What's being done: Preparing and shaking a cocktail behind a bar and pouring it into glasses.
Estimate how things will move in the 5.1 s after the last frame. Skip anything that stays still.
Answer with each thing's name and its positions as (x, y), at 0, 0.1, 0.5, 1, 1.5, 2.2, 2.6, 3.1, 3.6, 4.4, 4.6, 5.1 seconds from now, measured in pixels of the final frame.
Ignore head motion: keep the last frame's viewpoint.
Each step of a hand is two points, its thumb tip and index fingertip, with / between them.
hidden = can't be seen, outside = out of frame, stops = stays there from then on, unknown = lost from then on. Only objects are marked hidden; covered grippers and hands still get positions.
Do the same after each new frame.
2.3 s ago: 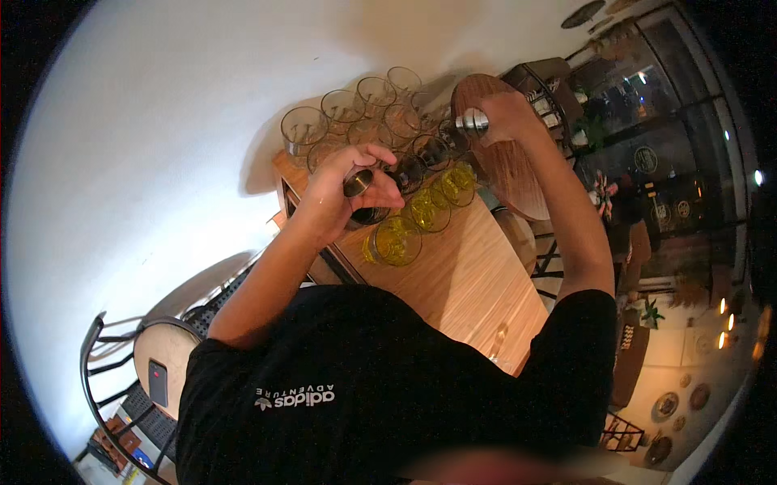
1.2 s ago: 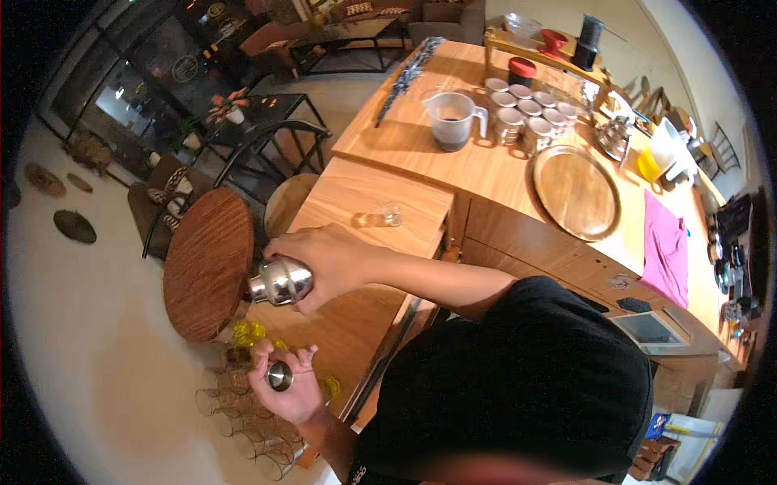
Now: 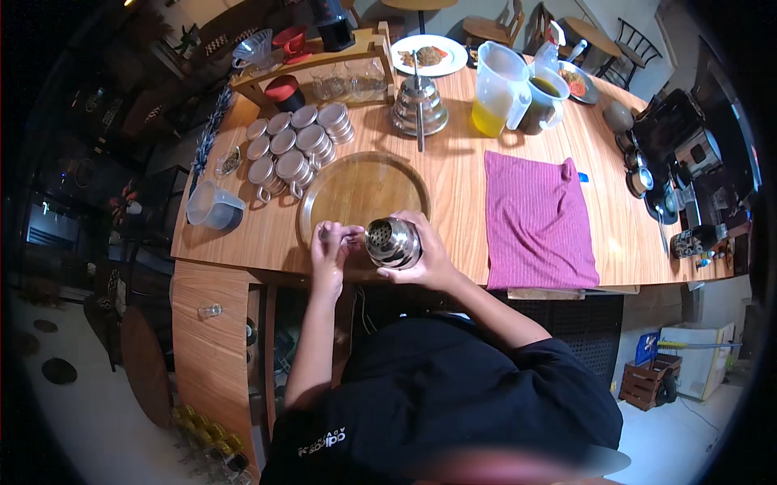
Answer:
steel cocktail shaker cup: (404, 249) (401, 249) (397, 236) (395, 238) (394, 224) (394, 229) (387, 221) stops
steel shaker strainer top: (387, 239) (383, 241) (382, 228) (390, 225) (392, 214) (395, 201) (439, 173) (501, 187) (501, 198) (503, 201) (496, 203) (496, 203)
small steel shaker cap: (330, 236) (336, 227) (352, 225) (361, 225) (349, 221) stops
left hand: (321, 223)/(337, 227) (345, 219)/(340, 218) (372, 225)/(353, 216) (395, 261)/(357, 206) (420, 234)/(400, 202) (422, 247)/(391, 206) (417, 239)/(374, 194) (368, 239)/(330, 209) (323, 397)/(292, 361) outside outside (304, 333)/(276, 288)
right hand: (382, 273)/(396, 216) (378, 277)/(390, 217) (374, 263)/(388, 206) (376, 260)/(399, 191) (373, 235)/(387, 196) (377, 227)/(376, 201) (460, 149)/(438, 151) (511, 181)/(507, 175) (490, 203)/(518, 181) (489, 203)/(534, 175) (500, 200)/(541, 177) (467, 208)/(484, 185)

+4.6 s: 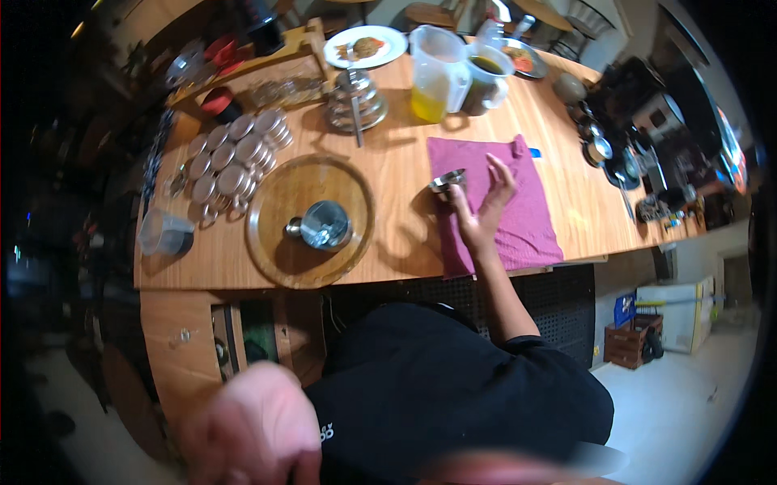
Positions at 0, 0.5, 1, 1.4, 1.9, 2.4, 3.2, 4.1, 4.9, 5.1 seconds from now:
clear shot glass: (181, 337) (181, 337) (181, 337) (181, 337) (182, 325) (189, 306) (303, 233) (322, 227) (295, 225) (299, 219)
plastic measuring jug of blue liquid: (166, 234) (166, 234) (166, 234) (166, 234) (177, 215) (191, 264) (360, 229) (353, 217) (373, 204) (404, 195)
left hand: outside (261, 349)/(227, 307) (213, 336)/(194, 336) (191, 329)/(172, 340) (193, 317)/(181, 314) (206, 305)/(195, 286) (325, 246)/(311, 210) (344, 240)/(333, 203) (318, 235)/(302, 202) (320, 227)/(305, 193)
right hand: (449, 186)/(491, 158) (413, 199)/(428, 173) (255, 248)/(241, 244) (176, 218)/(175, 200) (188, 197)/(198, 208) (219, 232)/(225, 251) (420, 194)/(427, 220) (389, 169)/(419, 191) (433, 154)/(439, 154) (467, 164)/(466, 155)

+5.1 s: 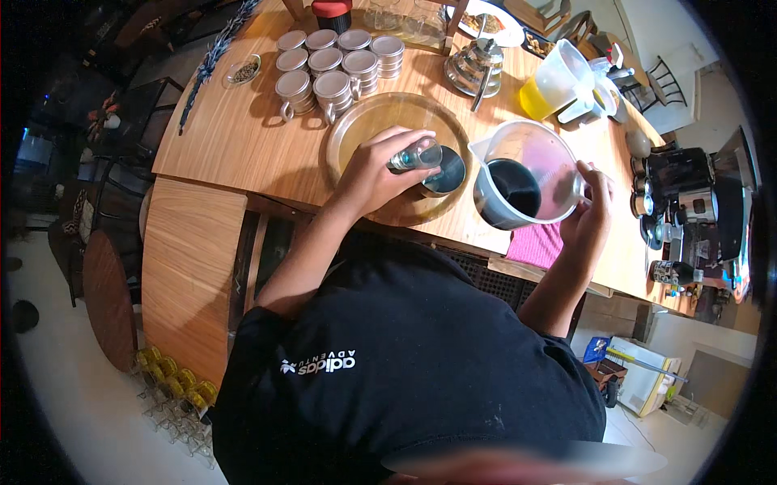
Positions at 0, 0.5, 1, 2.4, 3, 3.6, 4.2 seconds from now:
clear shot glass: (416, 155) (381, 169) (345, 182) (268, 253) (304, 224) (341, 198) (390, 177)
plastic measuring jug of blue liquid: (522, 176) (520, 170) (473, 154) (308, 232) (340, 197) (371, 188) (441, 162)
left hand: (430, 171)/(429, 134) (399, 181)/(386, 149) (365, 190)/(346, 164) (285, 258)/(257, 220) (319, 231)/(292, 201) (357, 215)/(343, 172) (408, 195)/(398, 150)
right hand: (577, 174)/(574, 166) (566, 174)/(573, 155) (538, 128)/(536, 118) (337, 185)/(351, 204) (382, 148)/(410, 176) (416, 142)/(444, 164) (484, 121)/(504, 148)

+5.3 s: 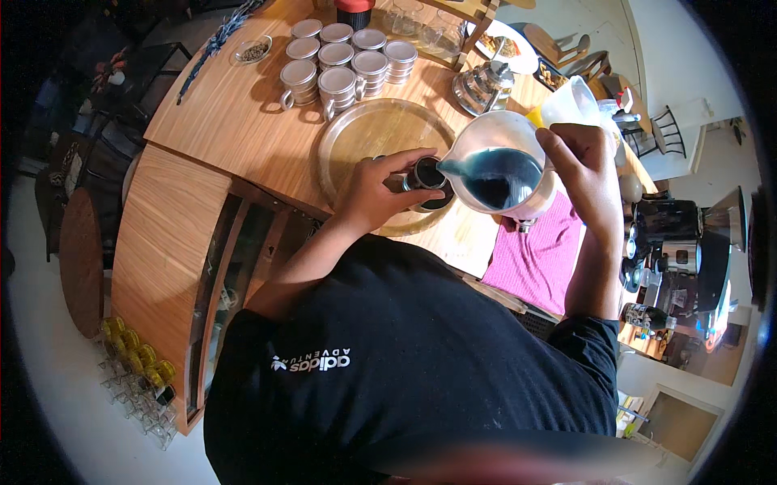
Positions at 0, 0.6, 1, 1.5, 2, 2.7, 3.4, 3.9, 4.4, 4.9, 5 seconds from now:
plastic measuring jug of blue liquid: (503, 165) (525, 167) (513, 165) (511, 167) (501, 165) (502, 164) (506, 158) (519, 171) (519, 175) stops
left hand: (435, 198)/(432, 152) (413, 181)/(432, 151) (418, 172)/(423, 164) (422, 180)/(428, 142) (440, 198)/(428, 139) (440, 200)/(423, 138) (430, 184)/(422, 130) (403, 180)/(434, 135) (400, 177)/(438, 143) (419, 176)/(449, 158) (419, 175)/(449, 157)
right hand: (540, 132)/(547, 156) (580, 147)/(565, 145) (565, 140)/(558, 142) (549, 135)/(544, 153) (531, 138)/(537, 148) (529, 135)/(538, 148) (546, 126)/(545, 148) (569, 143)/(555, 145) (565, 151)/(546, 154) (560, 157)/(543, 168) (559, 158)/(543, 169)

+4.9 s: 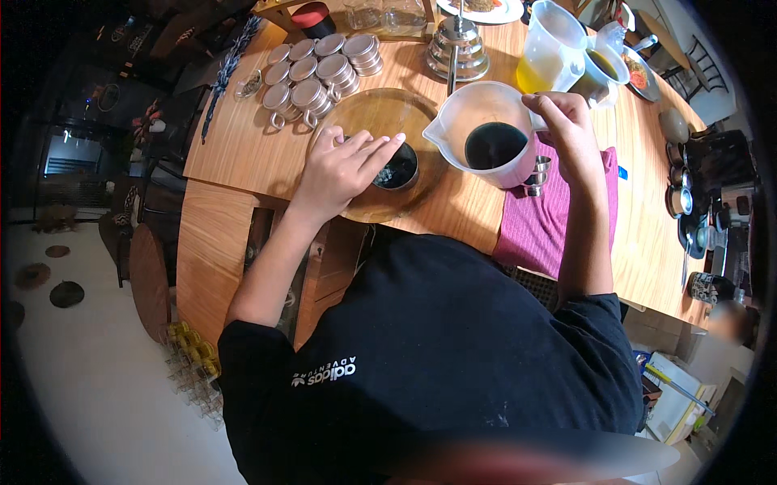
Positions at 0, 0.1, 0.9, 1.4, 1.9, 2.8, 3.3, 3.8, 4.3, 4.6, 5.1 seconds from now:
plastic measuring jug of blue liquid: (487, 133) (486, 134) (460, 134) (430, 134) (428, 133) (426, 124) (445, 125) (498, 140) (505, 146) (496, 144) (456, 136)
left hand: (377, 158)/(400, 132) (377, 157)/(400, 132) (404, 174)/(374, 117) (407, 176)/(383, 119) (402, 175)/(380, 116) (398, 174)/(373, 114) (395, 168)/(371, 107) (373, 162)/(396, 119) (377, 151)/(401, 136) (378, 154)/(396, 127) (409, 175)/(389, 124)
right hand: (528, 93)/(518, 112) (528, 93)/(519, 114) (487, 87)/(511, 118) (440, 93)/(473, 116) (440, 94)/(474, 115) (436, 81)/(475, 105) (474, 79)/(493, 89) (565, 109)/(554, 114) (578, 125)/(571, 123) (565, 115)/(550, 121) (482, 98)/(503, 123)

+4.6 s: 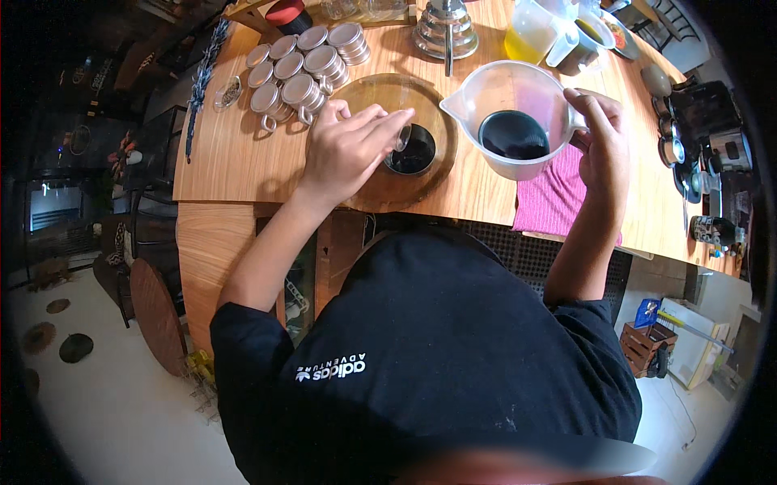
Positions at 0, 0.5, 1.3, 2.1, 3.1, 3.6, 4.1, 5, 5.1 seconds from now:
plastic measuring jug of blue liquid: (512, 119) (481, 115) (457, 112) (452, 101) (465, 96) (509, 87) (505, 97) (463, 123) (458, 121)
left hand: (391, 142)/(407, 112) (427, 159)/(400, 109) (428, 157)/(396, 106) (424, 151)/(391, 102) (413, 146)/(380, 97) (386, 151)/(391, 105) (389, 131)/(415, 106) (429, 161)/(387, 94) (429, 163)/(388, 98)
right hand: (577, 86)/(560, 92) (507, 76)/(523, 99) (470, 71)/(508, 93) (465, 57)/(506, 77) (486, 51)/(510, 73) (567, 92)/(552, 98) (558, 98)/(546, 110) (491, 84)/(523, 104) (480, 82)/(513, 100)

